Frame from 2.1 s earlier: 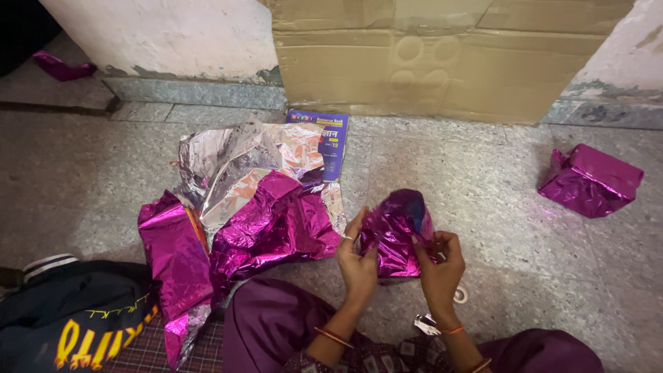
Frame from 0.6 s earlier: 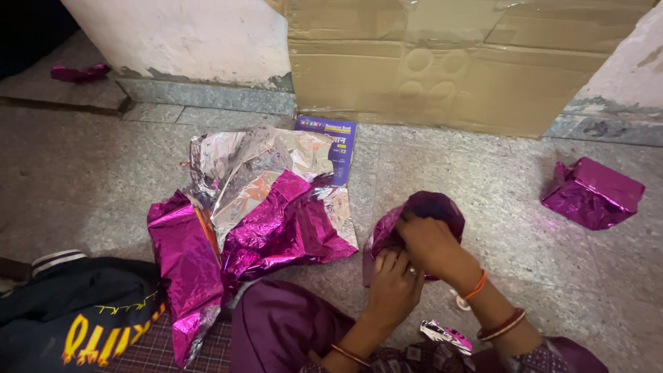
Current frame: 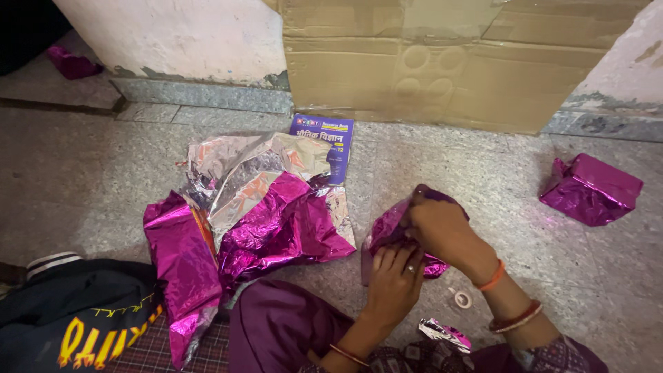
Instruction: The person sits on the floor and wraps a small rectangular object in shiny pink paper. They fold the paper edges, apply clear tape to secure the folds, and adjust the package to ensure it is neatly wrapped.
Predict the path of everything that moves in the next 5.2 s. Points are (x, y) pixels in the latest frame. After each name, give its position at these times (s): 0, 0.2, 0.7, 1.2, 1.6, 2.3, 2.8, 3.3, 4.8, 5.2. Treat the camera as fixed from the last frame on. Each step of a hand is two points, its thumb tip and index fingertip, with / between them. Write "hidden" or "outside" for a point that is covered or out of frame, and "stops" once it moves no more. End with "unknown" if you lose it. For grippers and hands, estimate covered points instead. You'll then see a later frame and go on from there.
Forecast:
small box partly wrapped in shiny pink foil: (404, 238) (404, 236) (408, 237) (415, 234) (421, 235) (403, 241) (412, 242) (405, 232) (412, 243) (412, 240)
left hand: (422, 267)/(419, 249) (423, 267)/(419, 250) (423, 264)/(421, 249) (423, 264)/(420, 250) (411, 239)/(414, 222) (404, 211)/(405, 211) (421, 209)/(428, 193) (394, 229)/(373, 203) (385, 231)/(367, 205) (424, 265)/(428, 248)
right hand: (409, 231)/(409, 225) (420, 231)/(417, 214) (434, 221)/(430, 217) (429, 258)/(461, 231) (427, 256)/(444, 236) (426, 257)/(446, 235) (427, 256)/(445, 235) (423, 252)/(447, 232) (430, 242)/(441, 237) (430, 240)/(442, 235)

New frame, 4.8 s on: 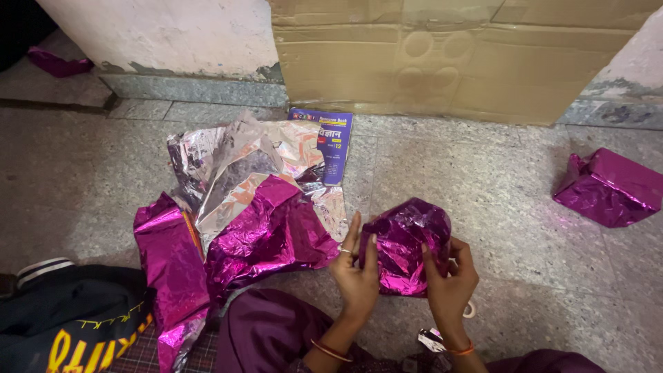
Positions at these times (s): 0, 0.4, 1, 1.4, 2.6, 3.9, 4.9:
small box partly wrapped in shiny pink foil: (405, 250) (406, 246) (409, 243) (402, 244) (395, 242) (394, 240) (402, 248)
left hand: (375, 238)/(356, 210) (417, 276)/(420, 257) (413, 268)/(415, 243) (420, 274)/(419, 258) (414, 257)/(405, 246) (394, 216)/(383, 198) (392, 210)/(398, 198)
right hand: (425, 248)/(437, 242) (426, 246)/(438, 240) (437, 275)/(454, 237) (426, 259)/(438, 242) (420, 276)/(425, 243) (407, 278)/(406, 255) (407, 277)/(408, 254)

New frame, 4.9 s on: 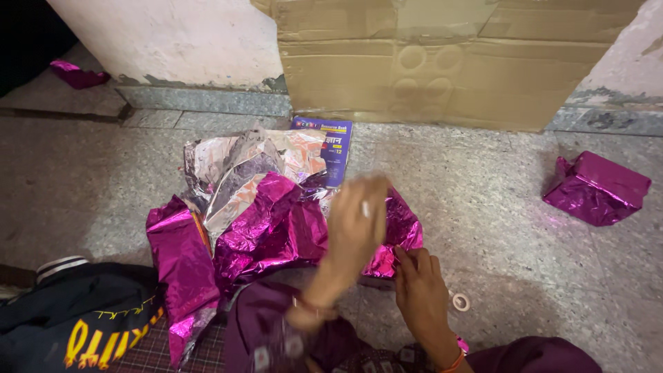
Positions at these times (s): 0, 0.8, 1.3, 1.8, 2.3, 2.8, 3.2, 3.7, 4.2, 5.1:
small box partly wrapped in shiny pink foil: (391, 239) (381, 235) (380, 232) (380, 234) (379, 233) (382, 234) (381, 233) (381, 234) (388, 239) (388, 245)
left hand: (380, 203)/(385, 191) (391, 275)/(388, 244) (370, 240)/(341, 210) (368, 225)/(365, 220) (363, 233)/(364, 225) (365, 248)/(363, 230) (364, 239)/(350, 217) (362, 238)/(363, 225) (374, 254)/(371, 234) (382, 261)/(384, 237)
right hand: (397, 269)/(398, 247) (401, 268)/(399, 240) (389, 265)/(381, 239) (389, 266)/(377, 237) (383, 264)/(372, 234) (375, 262)/(373, 234) (376, 245)/(370, 226) (379, 244)/(370, 226) (394, 251)/(381, 230) (405, 253)/(398, 227)

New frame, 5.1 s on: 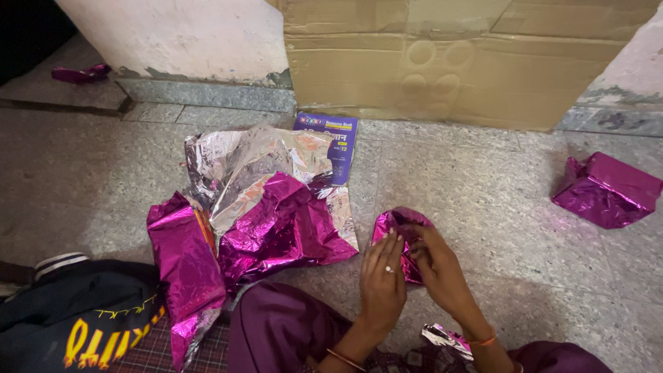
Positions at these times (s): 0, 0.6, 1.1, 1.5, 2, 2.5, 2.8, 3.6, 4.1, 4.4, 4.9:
left hand: (397, 262)/(399, 237) (399, 260)/(401, 250) (401, 261)/(403, 247) (403, 266)/(405, 247) (414, 269)/(411, 247) (417, 271)/(414, 250) (417, 271)/(413, 250) (398, 247)/(370, 213) (401, 246)/(373, 206) stops
right hand: (419, 254)/(412, 227) (420, 254)/(417, 225) (438, 272)/(422, 249) (433, 273)/(417, 250) (416, 259)/(429, 246) (428, 246)/(430, 238) (434, 251)/(434, 235) (430, 255)/(429, 238) (421, 254)/(424, 240) (416, 255)/(422, 238) (391, 227)/(399, 212)

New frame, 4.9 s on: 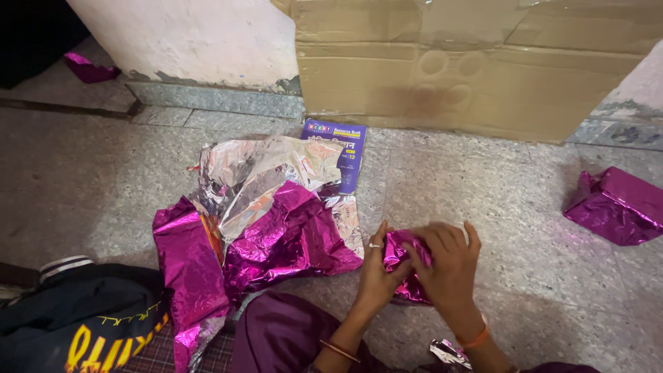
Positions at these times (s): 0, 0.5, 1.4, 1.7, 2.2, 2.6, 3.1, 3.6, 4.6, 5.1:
left hand: (412, 263)/(383, 221) (416, 261)/(383, 221) (399, 248)/(389, 221) (400, 248)/(403, 222) (397, 244)/(395, 208) (411, 259)/(405, 251) (419, 267)/(420, 257) (417, 267)/(418, 258) (414, 258)/(409, 255) (416, 259)/(412, 252)
right hand: (404, 243)/(413, 228) (438, 276)/(444, 274) (431, 279)/(423, 267) (433, 280)/(424, 268) (433, 279)/(423, 269) (431, 276)/(422, 266) (436, 270)/(441, 262) (440, 258)/(438, 248) (433, 267)/(448, 249) (433, 253)/(437, 248)

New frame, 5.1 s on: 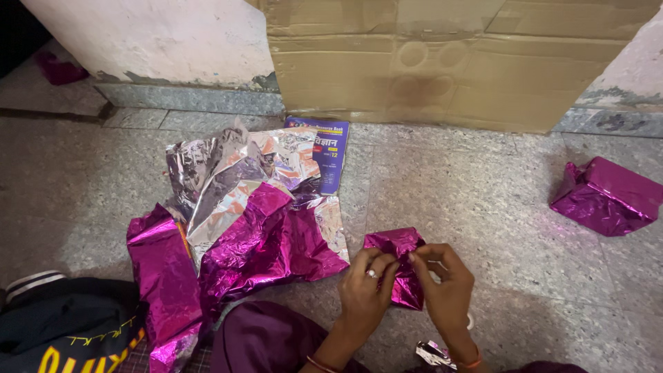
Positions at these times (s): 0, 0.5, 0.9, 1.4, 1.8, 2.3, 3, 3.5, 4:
left hand: (394, 264)/(390, 257) (387, 268)/(395, 251) (390, 269)/(395, 256) (394, 276)/(391, 273) (384, 273)/(382, 250) (390, 286)/(393, 278) (391, 289)/(387, 286) (389, 291)/(387, 287) (393, 290)/(388, 276)
right hand: (413, 256)/(417, 250) (405, 251)/(412, 241) (409, 245)/(420, 215) (411, 263)/(405, 252) (411, 264)/(403, 255) (411, 268)/(403, 259) (409, 277)/(407, 270) (412, 281)/(406, 271) (397, 290)/(400, 275)

